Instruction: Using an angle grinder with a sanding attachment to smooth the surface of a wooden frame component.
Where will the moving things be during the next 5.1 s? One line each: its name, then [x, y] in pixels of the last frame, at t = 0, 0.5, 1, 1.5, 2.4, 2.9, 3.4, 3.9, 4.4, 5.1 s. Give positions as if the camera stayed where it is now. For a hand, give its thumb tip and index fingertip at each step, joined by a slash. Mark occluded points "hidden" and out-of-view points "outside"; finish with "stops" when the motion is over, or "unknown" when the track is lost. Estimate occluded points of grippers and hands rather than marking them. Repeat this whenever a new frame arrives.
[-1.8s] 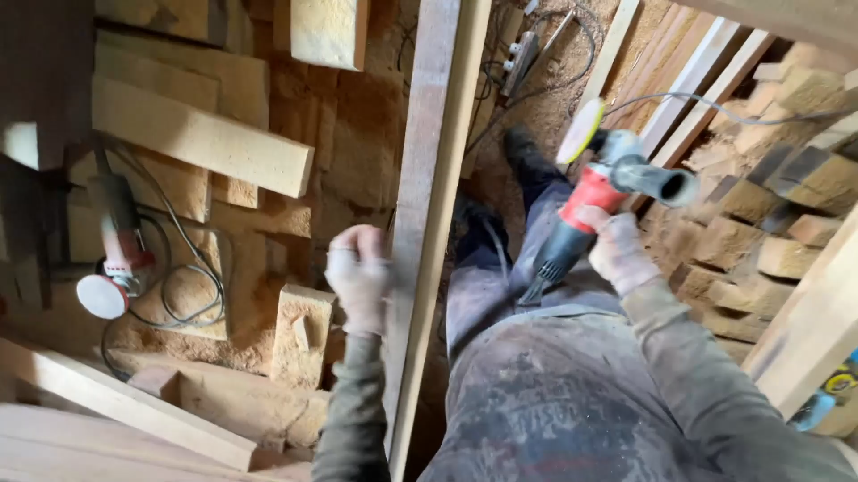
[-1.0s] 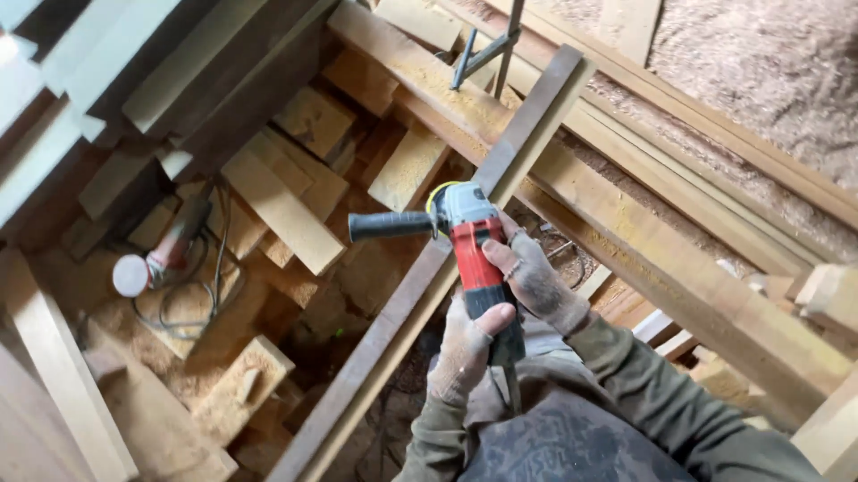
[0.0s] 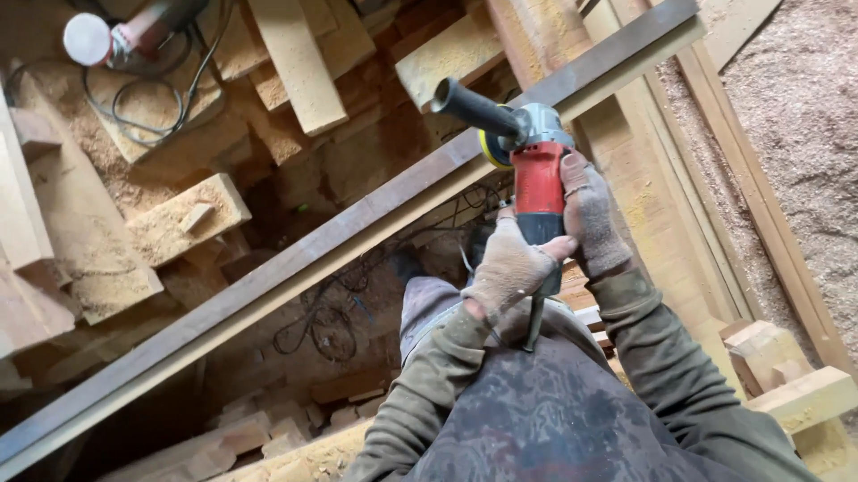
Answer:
red angle grinder with yellow sanding pad: [538, 166] [510, 161] [430, 206] [449, 180] [464, 164] [614, 96] [532, 162] [556, 118] [532, 137] [534, 143]
left hand: [573, 241]/[531, 220] [532, 257]/[486, 202] [396, 252]/[382, 227] [420, 226]/[411, 206] [438, 214]/[422, 192] [427, 229]/[399, 172] [412, 220]/[395, 197] outside outside [508, 182]/[493, 156]
right hand: [560, 160]/[544, 154] [484, 186]/[504, 165] [445, 243]/[448, 188] [454, 212]/[469, 152] [476, 196]/[487, 155] [590, 144]/[639, 96] [541, 189]/[554, 145] [560, 160]/[584, 121] [538, 176]/[560, 140] [549, 171]/[558, 140]

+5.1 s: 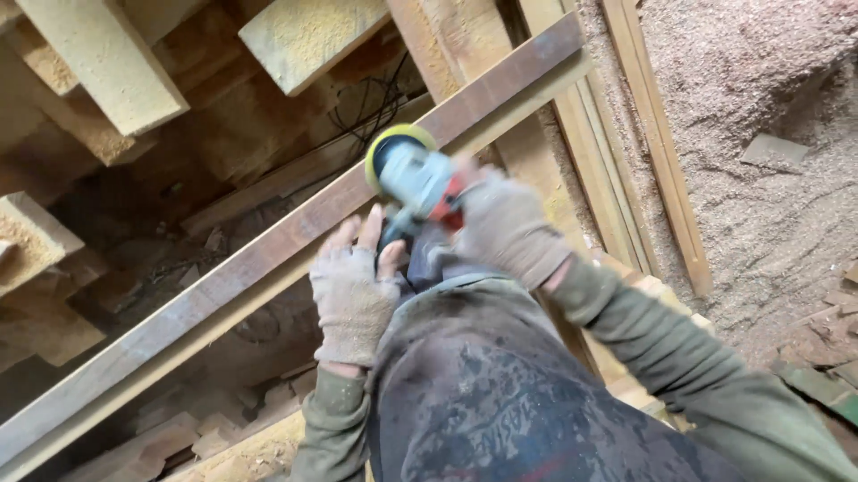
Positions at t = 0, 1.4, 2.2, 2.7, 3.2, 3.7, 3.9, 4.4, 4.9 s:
red angle grinder with yellow sanding pad: [430, 189] [507, 120] [467, 141] [553, 82] [634, 27] [482, 138] [455, 167] [576, 84] [596, 62]
left hand: [402, 248]/[380, 212] [473, 166]/[451, 138] [443, 195]/[417, 164] [522, 128]/[496, 100] [596, 64]/[567, 39] [459, 187]/[436, 158] [435, 216]/[413, 185] [544, 127]/[519, 97] [558, 105]/[530, 78]
right hand: [451, 216]/[459, 178] [512, 168]/[537, 103] [479, 187]/[493, 127] [545, 133]/[581, 71] [617, 86]/[662, 19] [502, 178]/[505, 120] [479, 206]/[482, 136] [564, 133]/[602, 76] [587, 115]/[624, 45]

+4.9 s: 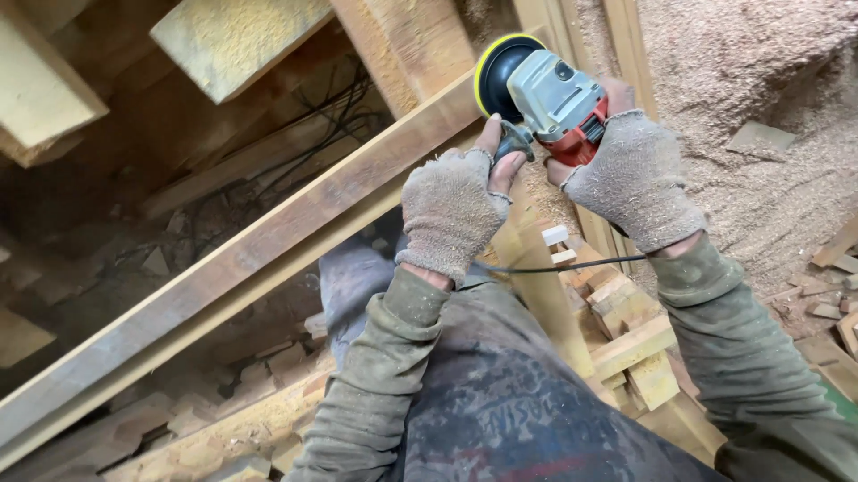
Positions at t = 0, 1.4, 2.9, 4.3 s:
red angle grinder with yellow sanding pad: [564, 110] [348, 270] [396, 231] [559, 105]
left hand: [518, 159]/[492, 120] [319, 320]/[301, 279] [362, 286]/[342, 246] [511, 145]/[491, 105]
right hand: [553, 162]/[597, 90] [356, 309]/[373, 256] [399, 277]/[418, 223] [540, 153]/[600, 94]

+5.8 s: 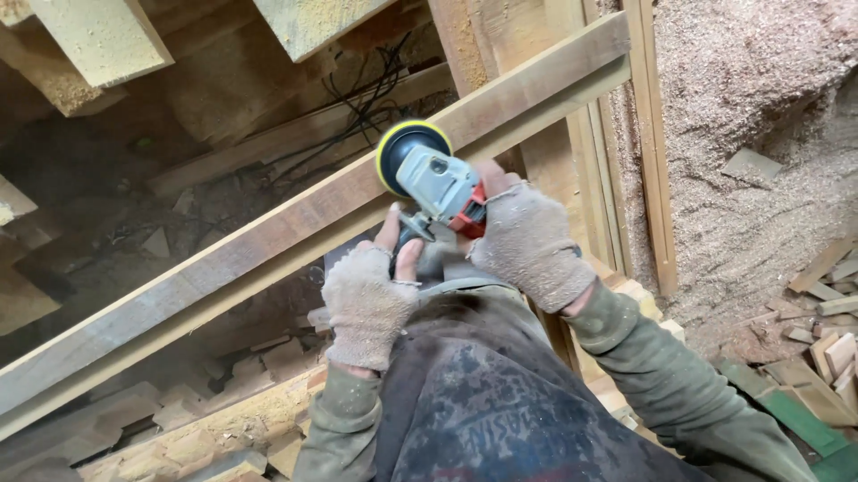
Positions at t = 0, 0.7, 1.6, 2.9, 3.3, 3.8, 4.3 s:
red angle grinder with yellow sanding pad: [449, 195] [645, 91] [444, 180] [435, 200] [564, 126] [672, 62] [425, 178]
left hand: [424, 243]/[403, 205] [605, 123]/[582, 88] [402, 229]/[384, 190] [397, 246]/[382, 205] [518, 163]/[503, 127] [633, 78]/[605, 47] [380, 228]/[365, 185]
right hand: [467, 235]/[479, 175] [617, 137]/[671, 89] [446, 217]/[477, 165] [434, 249]/[463, 193] [541, 175]/[590, 125] [635, 112]/[705, 64] [428, 219]/[463, 166]

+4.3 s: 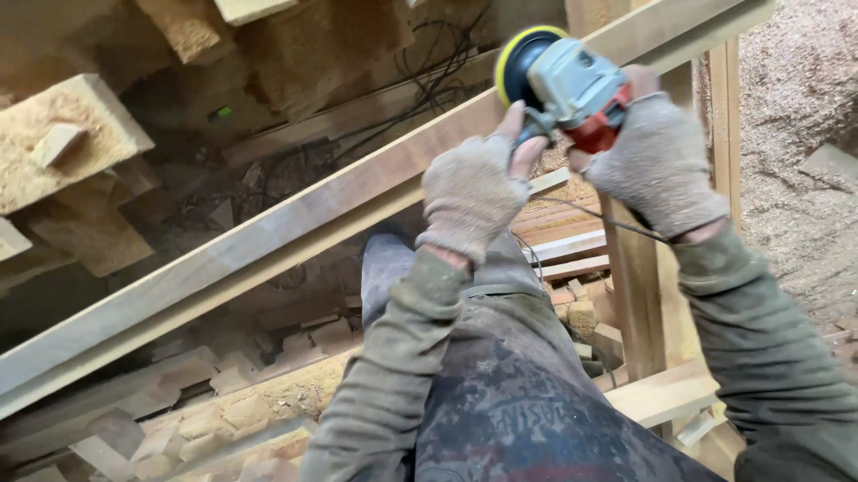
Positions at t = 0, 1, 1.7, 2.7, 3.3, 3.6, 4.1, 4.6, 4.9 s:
red angle grinder with yellow sanding pad: [587, 96] [430, 195] [395, 221] [738, 44] [827, 1] [647, 75] [289, 267] stops
left hand: [542, 143]/[518, 106] [398, 243]/[381, 204] [370, 273]/[352, 237] [688, 78]/[664, 44] [786, 23]/outside [600, 113]/[577, 78] [265, 313]/[251, 274] stops
right hand: [573, 149]/[622, 88] [435, 239]/[458, 188] [419, 267]/[426, 212] [707, 94]/[762, 45] [774, 68]/[857, 12] [619, 125]/[683, 95] [311, 306]/[315, 264] [313, 317]/[318, 265] [317, 317]/[320, 265]

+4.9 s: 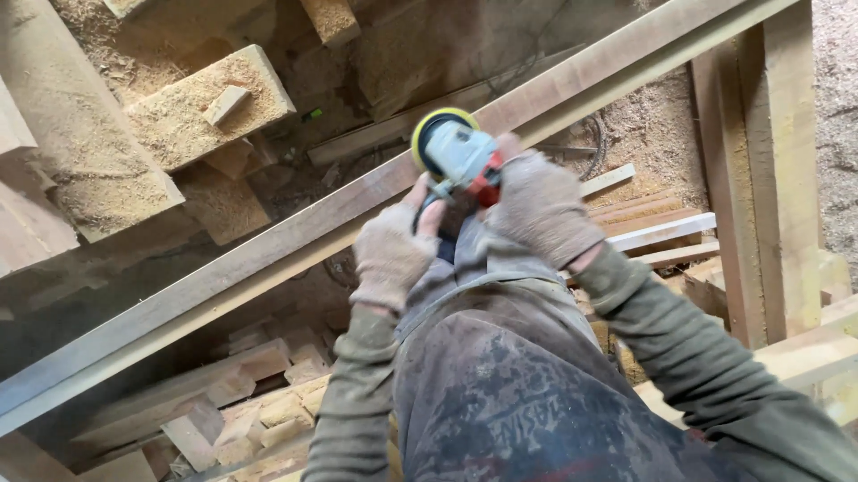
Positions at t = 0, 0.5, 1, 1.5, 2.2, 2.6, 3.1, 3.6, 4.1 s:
red angle grinder with yellow sanding pad: [469, 161] [474, 157] [642, 116] [695, 204] [455, 209] [520, 162] [432, 212] [565, 140] [484, 166]
left hand: [439, 208]/[425, 176] [445, 202]/[431, 171] [366, 228]/[357, 221] [238, 271]/[240, 301] [321, 277]/[339, 264] [465, 218]/[456, 190] [398, 267]/[385, 244] [511, 191]/[499, 165] [444, 221]/[433, 197]
right hand: [488, 210]/[495, 159] [494, 204]/[502, 151] [617, 162]/[668, 119] [657, 236]/[722, 198] [470, 249]/[482, 201] [516, 216]/[546, 166] [455, 254]/[460, 196] [554, 187]/[591, 143] [501, 210]/[514, 160]

